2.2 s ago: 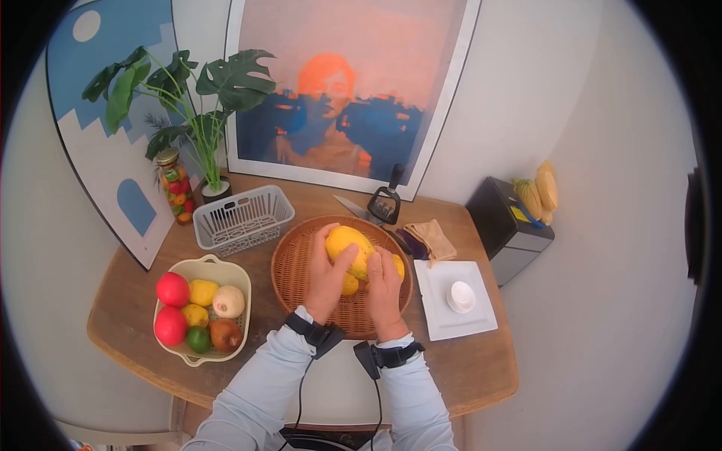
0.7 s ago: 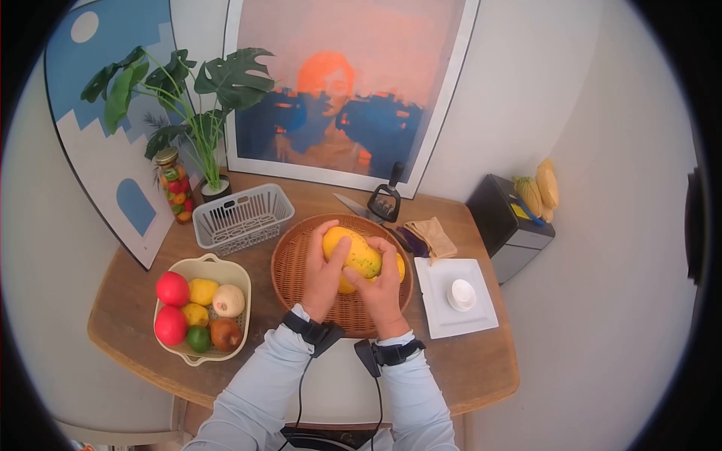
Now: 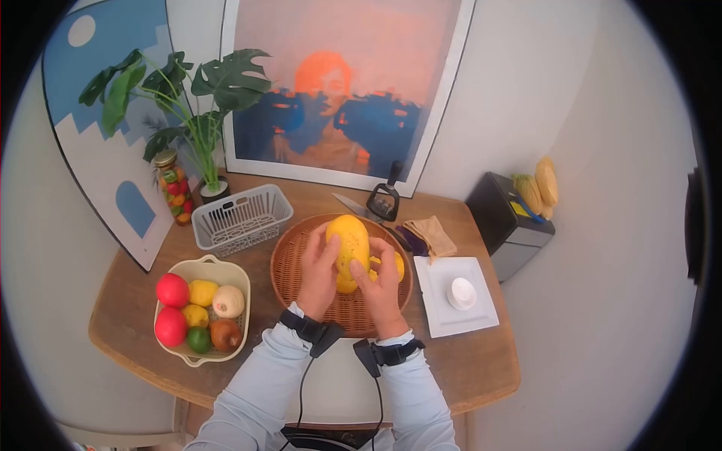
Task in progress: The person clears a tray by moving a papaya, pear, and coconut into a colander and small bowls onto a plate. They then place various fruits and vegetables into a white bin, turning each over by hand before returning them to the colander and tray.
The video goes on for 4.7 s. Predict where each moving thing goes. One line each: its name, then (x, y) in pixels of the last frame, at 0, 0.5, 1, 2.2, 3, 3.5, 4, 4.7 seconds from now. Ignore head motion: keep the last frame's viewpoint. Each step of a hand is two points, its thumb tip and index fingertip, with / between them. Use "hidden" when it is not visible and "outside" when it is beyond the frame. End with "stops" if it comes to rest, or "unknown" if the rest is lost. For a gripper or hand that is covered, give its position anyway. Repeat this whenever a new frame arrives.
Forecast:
speckled yellow papaya: (347, 250) (368, 264) (365, 270) (358, 266) (366, 259) (357, 266) (365, 296) (354, 382)
left hand: (333, 236)/(340, 225) (351, 243)/(372, 252) (356, 247)/(369, 256) (360, 274)/(361, 246) (362, 248)/(356, 243) (342, 241)/(344, 247) (357, 286)/(349, 264) (332, 392)/(340, 371)
right hand: (352, 264)/(369, 241) (366, 262)/(384, 239) (378, 257)/(383, 245) (372, 270)/(367, 238) (385, 251)/(384, 244) (360, 258)/(367, 246) (364, 305)/(372, 279) (358, 395)/(364, 379)

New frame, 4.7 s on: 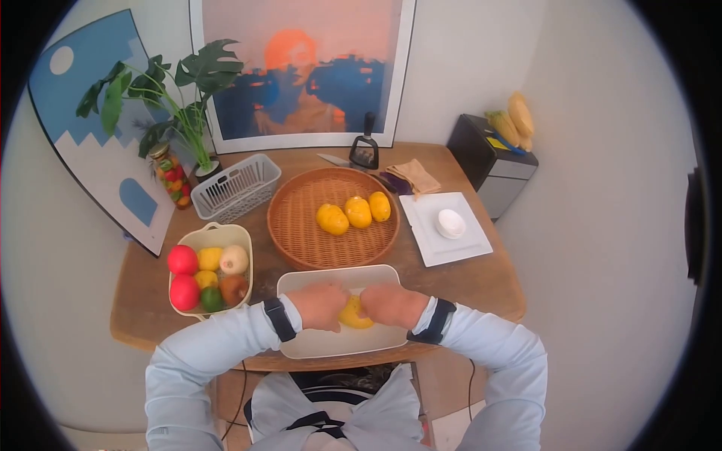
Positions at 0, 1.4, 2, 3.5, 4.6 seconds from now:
speckled yellow papaya: (355, 311) (347, 315) (349, 315) (338, 222) (312, 230)
left hand: (336, 324)/(341, 303) (342, 329)/(345, 304) (338, 332)/(346, 301) (326, 209)/(327, 198) (198, 266)/(177, 239)
right hand: (361, 324)/(365, 309) (358, 327)/(348, 294) (355, 330)/(346, 292) (333, 250)/(345, 224) (280, 261)/(280, 245)

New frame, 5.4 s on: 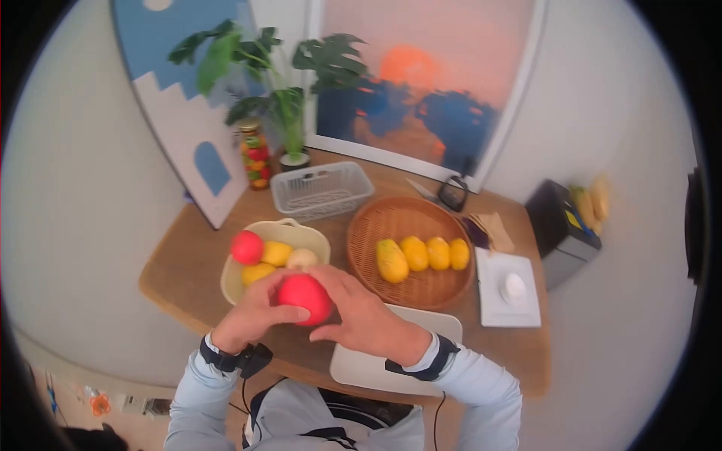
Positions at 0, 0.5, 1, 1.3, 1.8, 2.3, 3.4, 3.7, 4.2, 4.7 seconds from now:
round red pomegranate: (305, 299) (404, 352) (393, 360) (389, 359) (390, 366) (404, 348) (404, 345) (405, 349) (400, 356) (394, 358)
left hand: (308, 310)/(308, 277) (414, 351)/(411, 334) (400, 352)/(407, 336) (385, 363)/(394, 344) (389, 366)/(392, 351) (394, 359)/(401, 343) (410, 346)/(405, 331) (415, 355)/(417, 341) (411, 349)/(412, 329) (389, 348)/(399, 327)
right hand: (317, 333)/(315, 271) (415, 361)/(423, 343) (399, 358)/(404, 339) (398, 366)/(400, 346) (395, 368)/(402, 349) (405, 361)/(413, 333) (413, 360)/(419, 341) (405, 358)/(410, 335) (414, 369)/(414, 347) (406, 368)/(408, 344)

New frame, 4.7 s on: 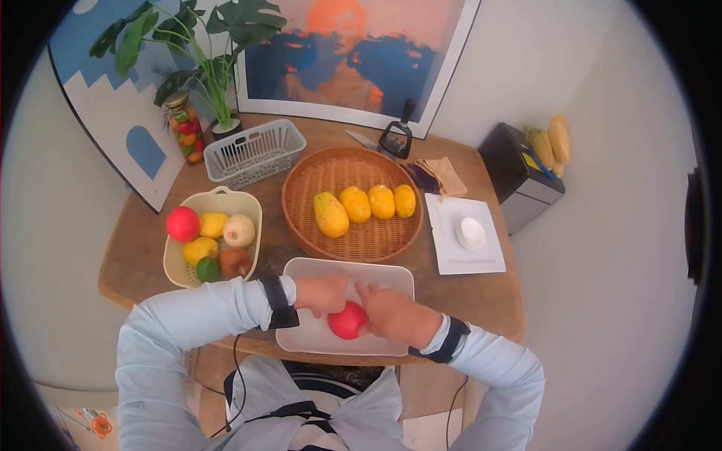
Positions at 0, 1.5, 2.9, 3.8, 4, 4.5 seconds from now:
round red pomegranate: (347, 319) (376, 165) (383, 179) (372, 191) (383, 203) (372, 188)
left hand: (336, 309)/(346, 284) (352, 131)/(376, 138) (354, 159)/(378, 154) (359, 181)/(374, 183) (380, 179)/(395, 181) (363, 163)/(381, 167)
right hand: (357, 328)/(356, 302) (404, 149)/(376, 155) (394, 171)/(397, 159) (367, 177)/(373, 174) (393, 177)/(393, 179) (366, 182)/(379, 161)

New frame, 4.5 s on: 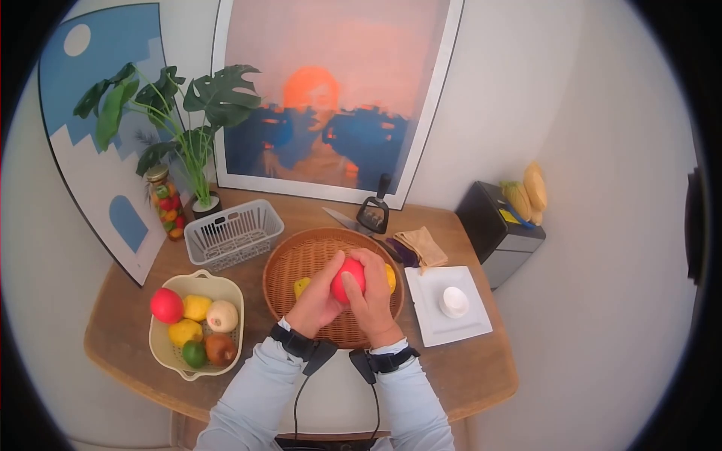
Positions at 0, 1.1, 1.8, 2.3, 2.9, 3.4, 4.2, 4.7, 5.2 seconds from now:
left hand: (340, 256)/(358, 257) (326, 254)/(350, 243) (330, 250)/(350, 241) (349, 264)/(362, 258) (334, 257)/(348, 250) (336, 256)/(353, 252) (336, 255)/(357, 250) (327, 252)/(348, 249) (337, 258)/(347, 252)
right hand: (344, 276)/(355, 254) (350, 275)/(360, 247) (358, 267)/(364, 246) (357, 269)/(363, 263) (357, 268)/(354, 251) (365, 266)/(364, 252) (361, 267)/(368, 250) (338, 278)/(350, 249) (348, 271)/(355, 251)

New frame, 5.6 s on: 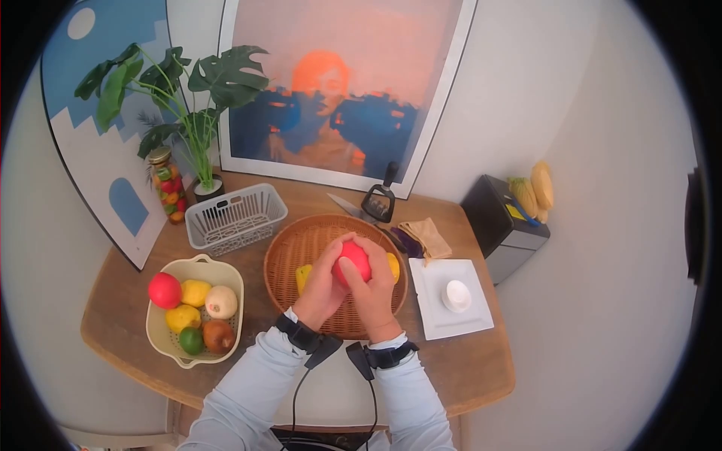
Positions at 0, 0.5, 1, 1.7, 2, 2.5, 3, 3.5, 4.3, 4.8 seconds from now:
round red pomegranate: (352, 263) (357, 265) (362, 269) (352, 265) (360, 261) (357, 267) (338, 377) (340, 397) (330, 382) (333, 382)
left hand: (341, 244)/(354, 236) (349, 248)/(357, 240) (344, 244)/(363, 253) (352, 253)/(359, 241) (350, 250)/(357, 241) (345, 240)/(357, 242) (352, 388)/(340, 385) (334, 414)/(331, 397) (331, 398)/(328, 364) (335, 387)/(334, 356)
right hand: (350, 260)/(359, 242) (360, 257)/(361, 241) (367, 256)/(370, 247) (363, 257)/(362, 243) (363, 258)/(369, 240) (344, 273)/(361, 241) (329, 398)/(340, 371) (337, 407)/(335, 379) (352, 398)/(349, 359) (339, 391)/(341, 353)

